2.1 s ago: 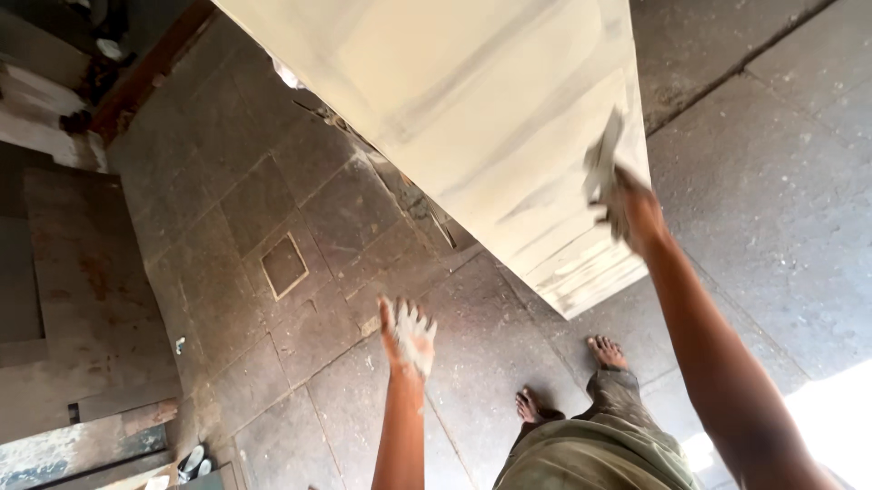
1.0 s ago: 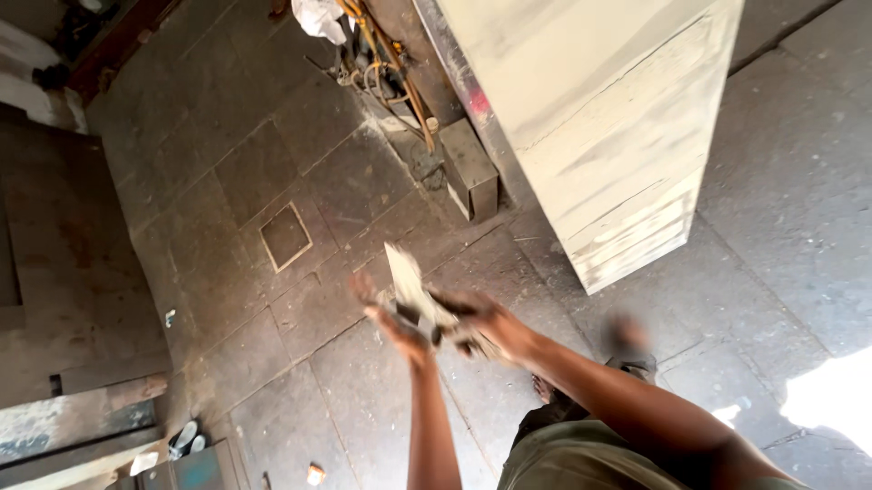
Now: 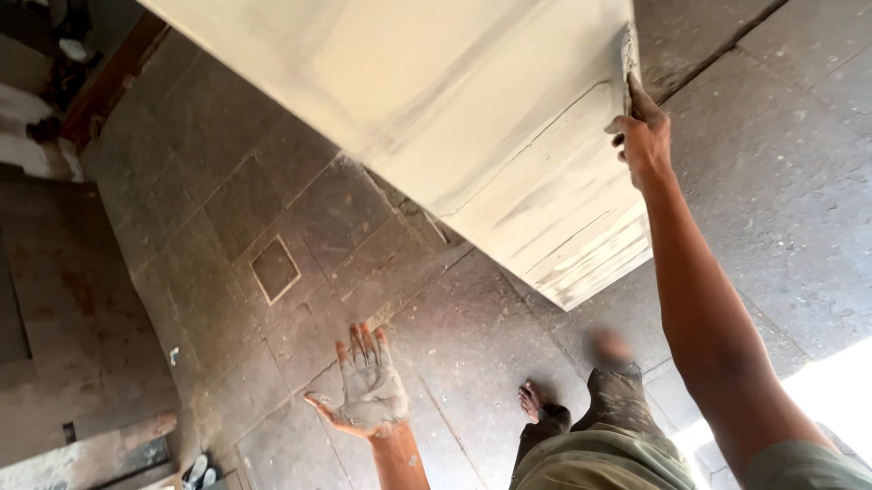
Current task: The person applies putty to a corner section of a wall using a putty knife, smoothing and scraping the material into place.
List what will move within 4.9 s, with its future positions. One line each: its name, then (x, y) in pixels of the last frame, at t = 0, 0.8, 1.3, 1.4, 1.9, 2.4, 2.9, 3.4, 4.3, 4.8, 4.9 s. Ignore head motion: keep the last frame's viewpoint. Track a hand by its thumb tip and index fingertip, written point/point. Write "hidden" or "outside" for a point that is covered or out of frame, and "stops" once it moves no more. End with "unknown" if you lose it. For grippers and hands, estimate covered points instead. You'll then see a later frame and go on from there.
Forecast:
wide-blade putty knife: (629, 65) (334, 372) (315, 384) (311, 388) (421, 430) (536, 436) (605, 127) (467, 213) (452, 412) (614, 122) (612, 114)
left hand: (303, 400)/(341, 342) (264, 416)/(296, 372) (226, 416)/(239, 358) (232, 421)/(243, 360) (264, 433)/(308, 370) (455, 360)/(502, 353) (430, 418)/(458, 402) (393, 462)/(419, 449) (350, 399)/(372, 354) (409, 404)/(444, 368) (406, 407)/(438, 375)
right hand: (614, 135)/(626, 84) (362, 380)/(342, 358) (354, 433)/(333, 393) (341, 440)/(327, 396) (438, 465)/(412, 404) (584, 464)/(554, 430) (598, 179)/(614, 132) (445, 254)/(473, 211) (473, 449)/(453, 411) (608, 175)/(620, 132) (605, 168)/(615, 123)

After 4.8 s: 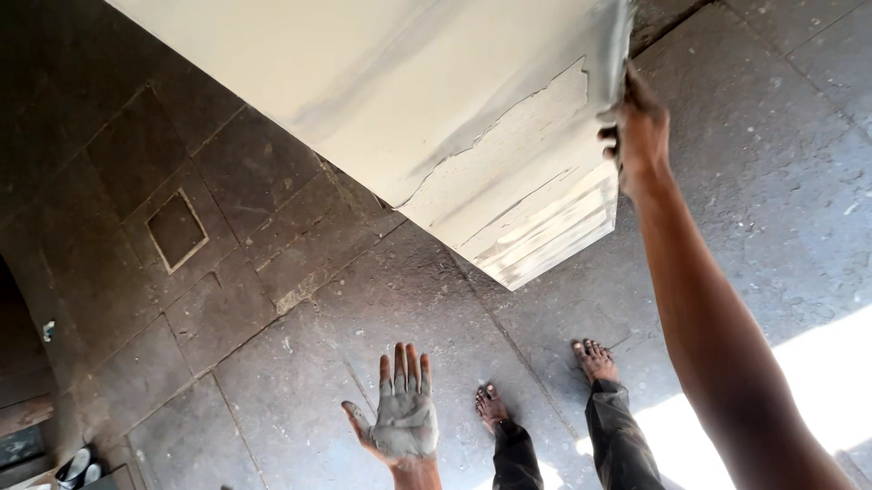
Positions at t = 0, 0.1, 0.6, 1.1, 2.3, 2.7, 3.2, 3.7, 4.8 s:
wide-blade putty knife: (621, 52) (621, 40) (405, 207) (313, 416) (419, 243) (302, 309) (483, 346) (576, 215) (271, 318)
left hand: (339, 404)/(384, 354) (334, 407)/(377, 361) (283, 438)/(325, 392) (251, 394)/(305, 353) (213, 455)/(265, 399) (235, 396)/(288, 329) (426, 315)/(453, 299) (366, 295)/(389, 280) (204, 378)/(201, 345)
right hand: (605, 124)/(624, 68) (602, 114)/(620, 55) (400, 249)/(401, 205) (354, 438)/(324, 411) (433, 264)/(419, 247) (334, 336)/(314, 342) (519, 382)/(504, 340) (595, 242)/(566, 249) (294, 361)/(292, 317)

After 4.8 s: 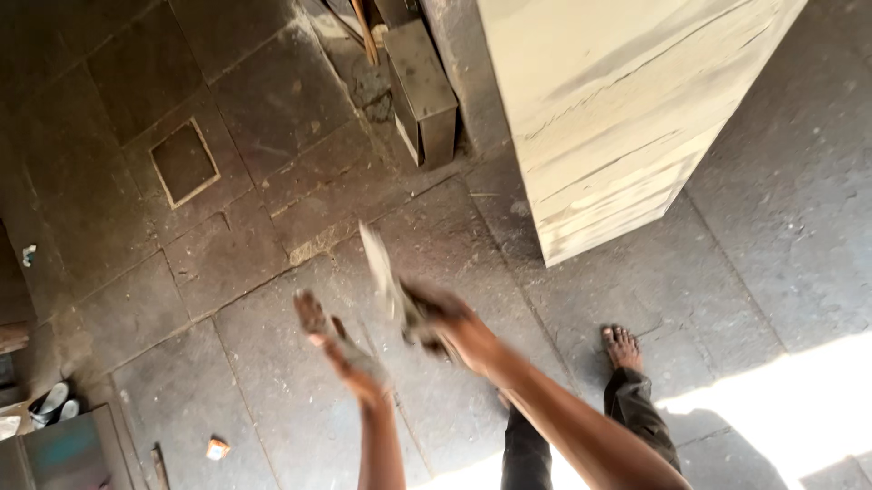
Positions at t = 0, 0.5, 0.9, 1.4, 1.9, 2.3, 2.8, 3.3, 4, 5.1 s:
wide-blade putty knife: (386, 276) (542, 330) (792, 77) (634, 115) (395, 352) (508, 374) (650, 402) outside (684, 182) (645, 149)
left hand: (325, 337)/(306, 299) (418, 347)/(439, 257) (432, 407)/(438, 300) (358, 440)/(384, 356) (313, 426)/(324, 371) (395, 390)/(415, 337) (590, 421)/(576, 317) (543, 464)/(567, 393) (489, 390)/(501, 355) (468, 345)/(460, 318)
right hand: (414, 327)/(404, 278) (570, 393)/(544, 345) (783, 122)/(786, 88) (615, 180)/(635, 124) (431, 370)/(405, 339) outside/(510, 460) (687, 439)/(653, 384) outside (711, 195)/(688, 171) (628, 178)/(645, 148)

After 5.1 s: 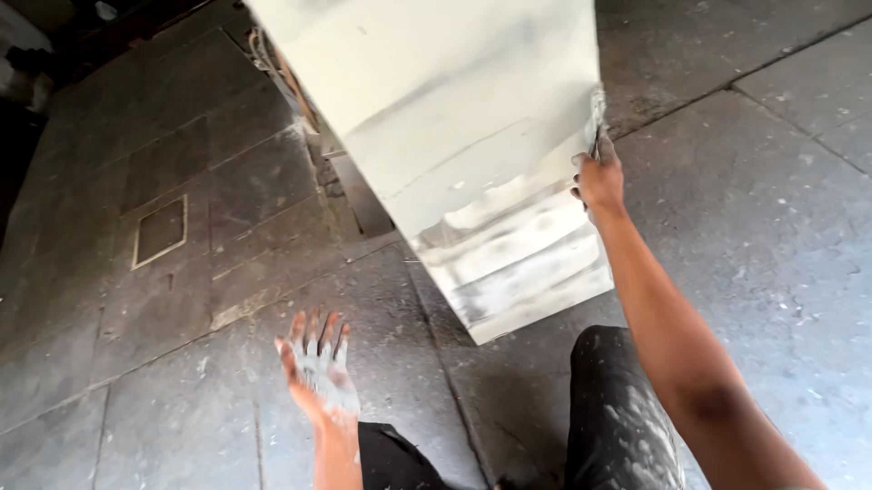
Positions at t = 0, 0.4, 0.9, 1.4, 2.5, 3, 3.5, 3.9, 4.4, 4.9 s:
wide-blade putty knife: (595, 125) (504, 175) (357, 240) (395, 352) (622, 53) (539, 334) (474, 309) (407, 348) (333, 145) (482, 170)
left hand: (279, 345)/(299, 316) (244, 412)/(270, 376) (245, 423)/(265, 384) (321, 352)/(324, 293) (320, 390)/(354, 331) (478, 326)/(489, 298) (381, 338)/(364, 276) (256, 410)/(271, 322) (259, 410)/(291, 340) (260, 406)/(293, 333)
right hand: (579, 166)/(599, 134) (478, 225)/(523, 181) (347, 269)/(382, 238) (430, 392)/(404, 340) (654, 104)/(617, 80) (587, 373)/(551, 343) (519, 369)/(490, 318) (444, 375)/(405, 343) (409, 181)/(375, 163) (461, 44)/(444, 8)

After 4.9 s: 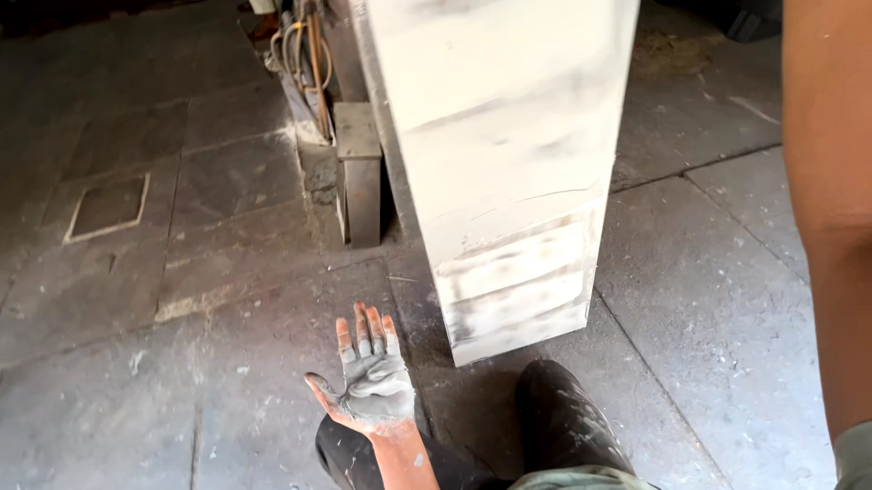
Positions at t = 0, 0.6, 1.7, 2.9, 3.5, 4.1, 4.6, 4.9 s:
wide-blade putty knife: (533, 203) (674, 257) (547, 393) (450, 229) (459, 336) (435, 211) (629, 179) (644, 257)
left hand: (304, 379)/(340, 317) (434, 321)/(471, 293) (464, 301)/(477, 308) (274, 466)/(299, 431) (412, 331)/(403, 282) (347, 355)/(379, 320) (353, 354)/(382, 323) (436, 323)/(442, 309)
right hand: (558, 94)/(547, 64) (677, 270)/(661, 260) (591, 416)/(554, 386) (405, 250)/(455, 237) (482, 386)/(461, 343) (481, 238)/(447, 227) (643, 213)/(621, 190) (663, 296)/(645, 263)

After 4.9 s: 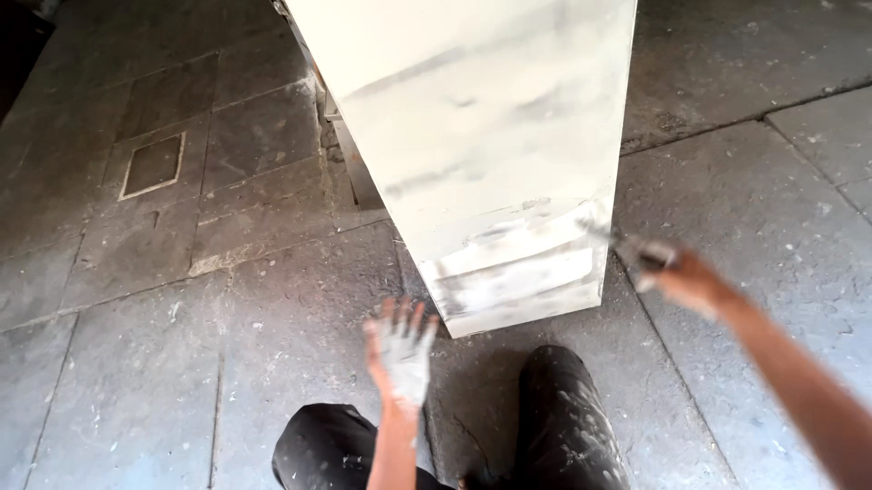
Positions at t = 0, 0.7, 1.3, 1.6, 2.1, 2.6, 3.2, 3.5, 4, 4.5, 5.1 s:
wide-blade putty knife: (613, 240) (522, 326) (504, 356) (479, 414) (613, 218) (494, 226) (333, 299) (384, 320) (409, 210) (491, 176) (528, 335)
left hand: (366, 323)/(390, 300) (442, 306)/(437, 259) (423, 304)/(453, 283) (466, 305)/(511, 330) (355, 304)/(405, 298) (286, 338)/(327, 310) (266, 341)/(273, 322) (321, 317)/(326, 271) (307, 318)/(351, 286) (300, 328)/(340, 295) (426, 326)/(445, 307)
right hand: (629, 287)/(616, 245) (551, 390)/(527, 338) (526, 410)/(511, 357) (510, 445)/(486, 406) (596, 251)/(612, 220) (463, 263)/(508, 234) (351, 328)/(353, 294) (406, 368)/(390, 324) (453, 238)/(414, 226) (527, 205)/(493, 186) (557, 369)/(548, 329)

